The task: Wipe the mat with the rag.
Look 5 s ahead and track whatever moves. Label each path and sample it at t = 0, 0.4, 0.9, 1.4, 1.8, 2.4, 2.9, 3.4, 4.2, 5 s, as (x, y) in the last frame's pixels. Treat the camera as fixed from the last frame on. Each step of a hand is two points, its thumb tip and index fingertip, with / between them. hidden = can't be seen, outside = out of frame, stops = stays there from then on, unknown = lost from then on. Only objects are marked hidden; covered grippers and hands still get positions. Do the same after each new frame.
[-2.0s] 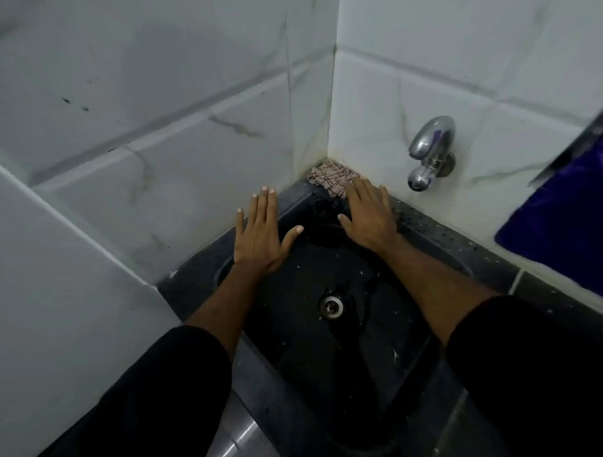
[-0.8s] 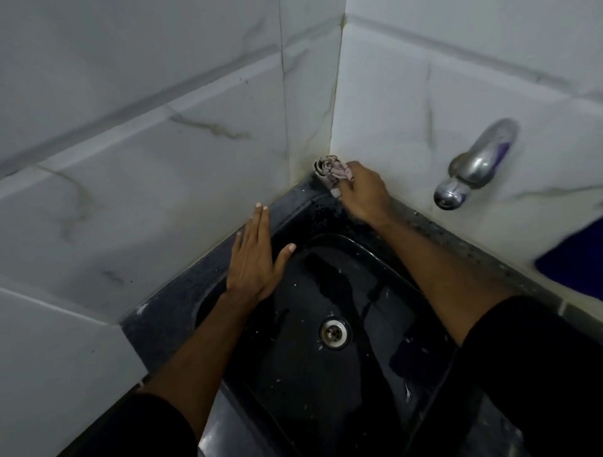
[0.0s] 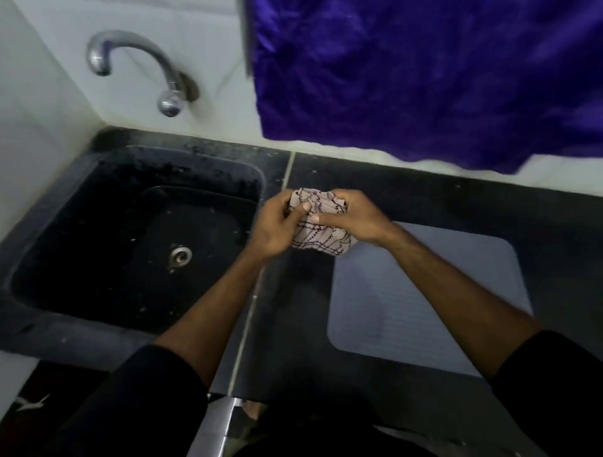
checkered beige rag: (319, 222) (484, 260) (519, 253) (499, 277) (480, 265) (495, 258) (499, 249) (486, 251) (462, 255) (444, 251)
left hand: (306, 203)/(307, 199) (429, 259)/(420, 241) (447, 326)/(455, 269) (443, 330)/(450, 270) stops
right hand: (312, 221)/(315, 209) (469, 251)/(477, 247) (509, 257)/(506, 247) (495, 280)/(489, 258) (481, 267)/(470, 246) (495, 262)/(487, 242) (494, 252)/(490, 237) (488, 256)/(479, 239) (457, 259)/(445, 239) (440, 248)/(426, 233)

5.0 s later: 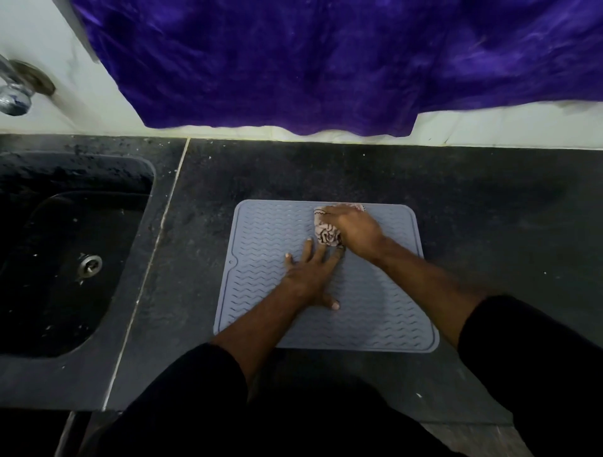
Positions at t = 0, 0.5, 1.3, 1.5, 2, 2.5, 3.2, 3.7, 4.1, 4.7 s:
checkered beige rag: (329, 227) (320, 223) (301, 229) (306, 227) (281, 227) (273, 229) (272, 223) (251, 227) (252, 227) (248, 232)
left hand: (337, 307)/(340, 245) (309, 320)/(307, 253) (308, 321)/(307, 254) (296, 316)/(297, 249) (289, 318)/(290, 252) stops
right hand: (331, 223)/(319, 210) (328, 229)/(314, 206) (308, 226)/(296, 206) (311, 231)/(301, 208) (287, 224)/(274, 206) (278, 224)/(265, 206) (277, 223)/(270, 209) (254, 218)/(238, 206) (257, 220)/(240, 208) (241, 221)/(236, 213)

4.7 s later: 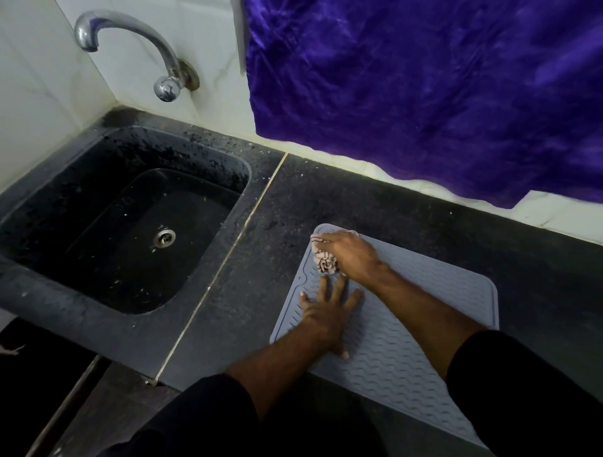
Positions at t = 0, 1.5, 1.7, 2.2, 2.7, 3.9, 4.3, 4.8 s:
checkered beige rag: (325, 255) (320, 267) (327, 282) (334, 284) (388, 299) (420, 307) (422, 309) (430, 314)
left hand: (344, 356)/(360, 287) (345, 356)/(355, 296) (346, 356)/(354, 295) (346, 356)/(355, 293) (344, 354)/(365, 296) (344, 357)/(365, 300) (343, 355)/(364, 299) (377, 363)/(412, 320)
right hand: (324, 244)/(318, 234) (322, 266)/(315, 251) (323, 278)/(324, 268) (334, 282)/(332, 274) (389, 305)/(386, 287) (429, 320)/(420, 298) (430, 322)/(422, 298) (439, 329)/(430, 300)

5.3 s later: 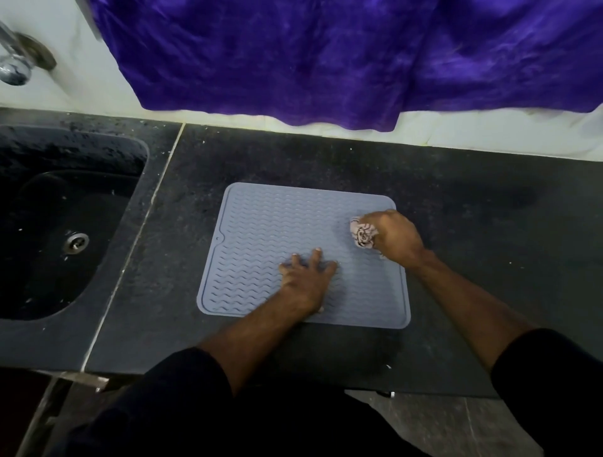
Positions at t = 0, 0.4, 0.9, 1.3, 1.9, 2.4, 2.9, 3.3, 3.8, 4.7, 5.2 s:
checkered beige rag: (364, 233) (377, 243) (378, 244) (367, 245) (358, 230) (352, 231) (340, 229) (319, 237) (315, 239) (295, 240) (265, 239)
left hand: (319, 309)/(332, 258) (318, 308)/(332, 257) (317, 309)/(332, 258) (318, 309)/(331, 257) (319, 308)/(332, 258) (319, 309)/(332, 258) (318, 310)/(332, 259) (318, 310)/(332, 258) (319, 309)/(332, 259) (322, 307)/(329, 258) (279, 297)/(279, 250)
right hand: (370, 239)/(362, 224) (379, 251)/(373, 232) (379, 254)/(373, 232) (368, 253)/(361, 230) (361, 230)/(362, 220) (355, 232)/(356, 223) (341, 231)/(344, 221) (316, 237)/(312, 226) (314, 237)/(315, 231) (294, 232)/(293, 227) (262, 231)/(260, 224)

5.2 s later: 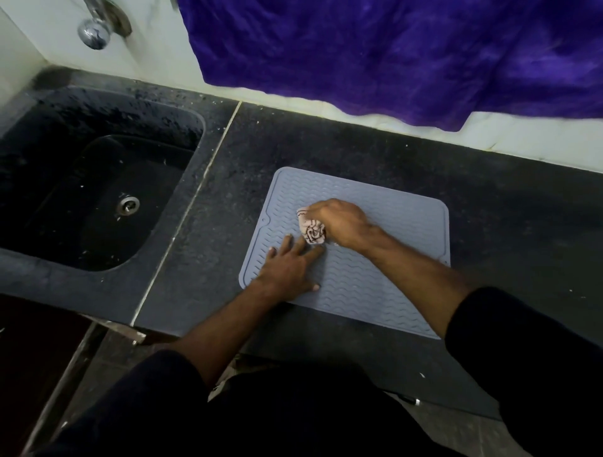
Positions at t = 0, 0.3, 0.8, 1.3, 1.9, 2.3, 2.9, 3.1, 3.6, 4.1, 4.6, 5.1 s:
checkered beige rag: (312, 227) (331, 227) (334, 227) (333, 229) (293, 221) (296, 229) (292, 230) (280, 235) (328, 227) (354, 251) (369, 258) (388, 266)
left hand: (318, 287)/(323, 240) (317, 288)/(323, 242) (317, 288)/(323, 240) (309, 285)/(318, 241) (305, 290)/(315, 247) (304, 291)/(314, 248) (306, 291)/(315, 249) (305, 291)/(313, 248) (323, 294)/(346, 259) (332, 307)/(347, 268) stops
right hand: (311, 219)/(308, 211) (333, 228)/(331, 216) (341, 233)/(332, 216) (338, 236)/(331, 222) (295, 221)/(292, 212) (294, 227)/(296, 220) (288, 226)/(288, 223) (272, 229)/(272, 223) (339, 233)/(326, 215) (364, 258)/(350, 244) (376, 264)/(358, 243) (394, 272)/(379, 250)

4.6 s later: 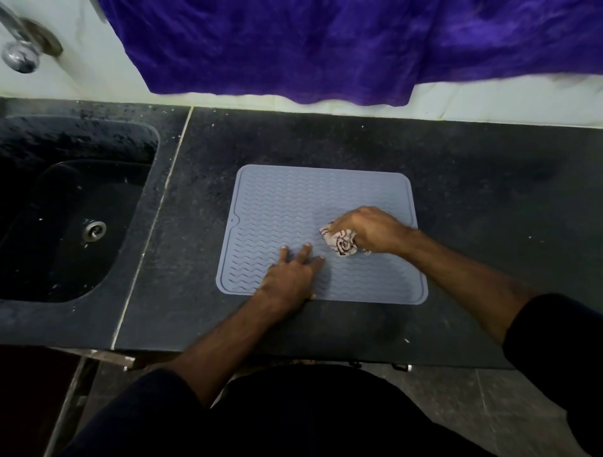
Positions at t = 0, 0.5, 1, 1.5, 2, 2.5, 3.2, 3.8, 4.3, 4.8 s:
checkered beige rag: (340, 239) (359, 244) (377, 244) (393, 244) (398, 242) (385, 238) (319, 243) (320, 243) (304, 241) (292, 242)
left hand: (311, 295)/(321, 253) (313, 294)/(322, 252) (313, 294)/(321, 254) (313, 295)/(321, 253) (314, 294)/(321, 252) (316, 294)/(321, 251) (313, 294)/(318, 255) (313, 292)/(318, 252) (314, 292)/(318, 252) (268, 282)/(259, 242)
right hand: (348, 244)/(328, 226) (366, 248)/(349, 230) (382, 251)/(367, 231) (395, 250)/(385, 232) (399, 250)/(393, 229) (388, 245)/(381, 225) (329, 247)/(311, 230) (325, 243)/(308, 224) (304, 237)/(293, 223) (301, 241)/(283, 228)

